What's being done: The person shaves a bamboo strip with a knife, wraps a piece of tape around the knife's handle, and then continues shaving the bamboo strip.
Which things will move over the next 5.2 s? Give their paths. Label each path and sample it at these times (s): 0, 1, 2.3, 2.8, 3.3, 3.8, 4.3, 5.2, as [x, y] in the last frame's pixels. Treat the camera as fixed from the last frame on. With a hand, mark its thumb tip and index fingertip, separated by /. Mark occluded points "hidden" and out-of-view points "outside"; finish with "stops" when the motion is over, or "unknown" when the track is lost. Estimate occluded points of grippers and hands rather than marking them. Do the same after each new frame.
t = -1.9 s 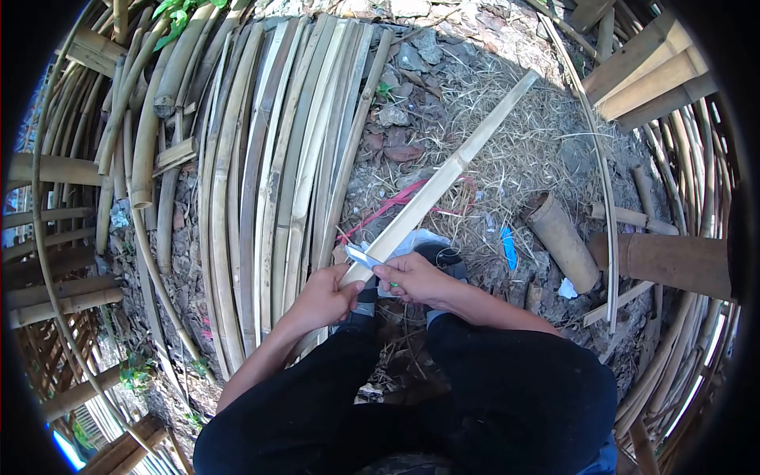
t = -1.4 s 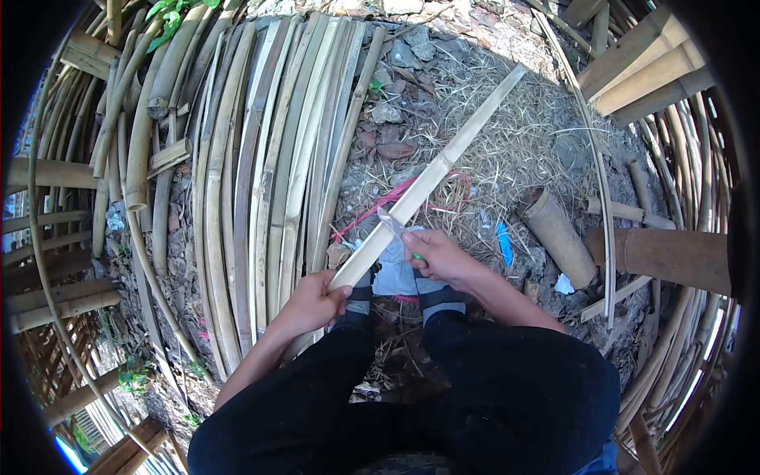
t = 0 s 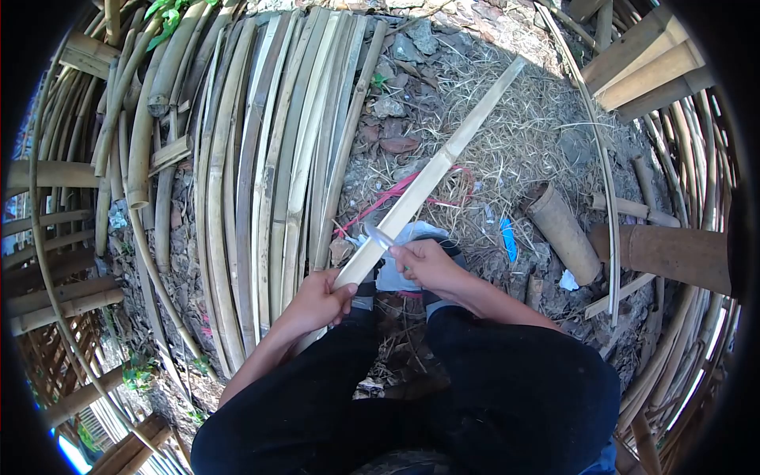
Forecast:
knife with green handle: [393, 247] [429, 210] [430, 207] [423, 214] [421, 217] [444, 188] [453, 174] [403, 258]
right hand: [391, 252]/[401, 272] [425, 212]/[433, 235] [427, 205]/[437, 228] [418, 211]/[429, 236] [414, 216]/[429, 241] [439, 182]/[451, 206] [450, 178]/[458, 185] [399, 265]/[419, 259]

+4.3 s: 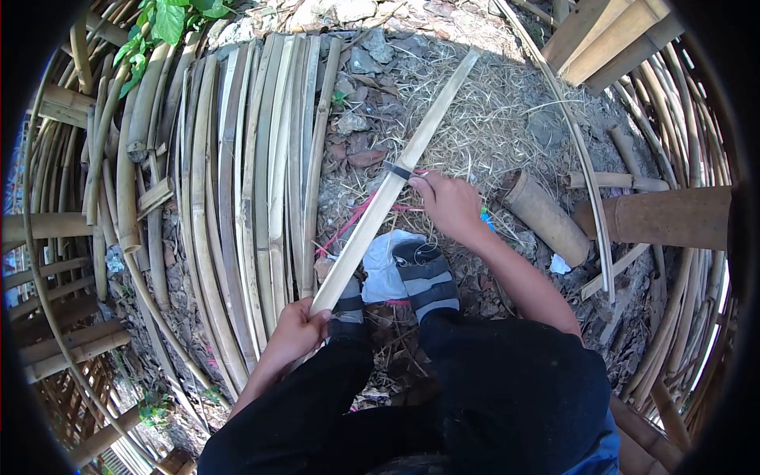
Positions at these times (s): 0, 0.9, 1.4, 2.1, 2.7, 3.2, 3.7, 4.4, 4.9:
knife with green handle: [416, 179] [380, 269] [395, 240] [409, 213] [415, 244] [418, 241] [415, 237] [571, 180] [577, 198]
right hand: [412, 184]/[424, 189] [376, 276]/[396, 268] [390, 246]/[412, 244] [405, 220]/[428, 220] [393, 253]/[421, 211] [432, 214]/[403, 231] [422, 210]/[400, 232] [576, 174]/[574, 177] [588, 194]/[587, 204]

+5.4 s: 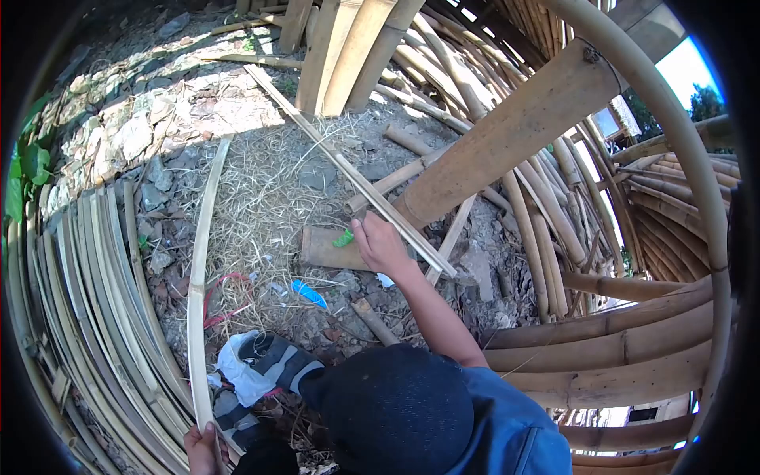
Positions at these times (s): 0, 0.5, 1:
right hand: [354, 225]/[365, 230] [352, 219]/[361, 230] [381, 210]/[375, 230]

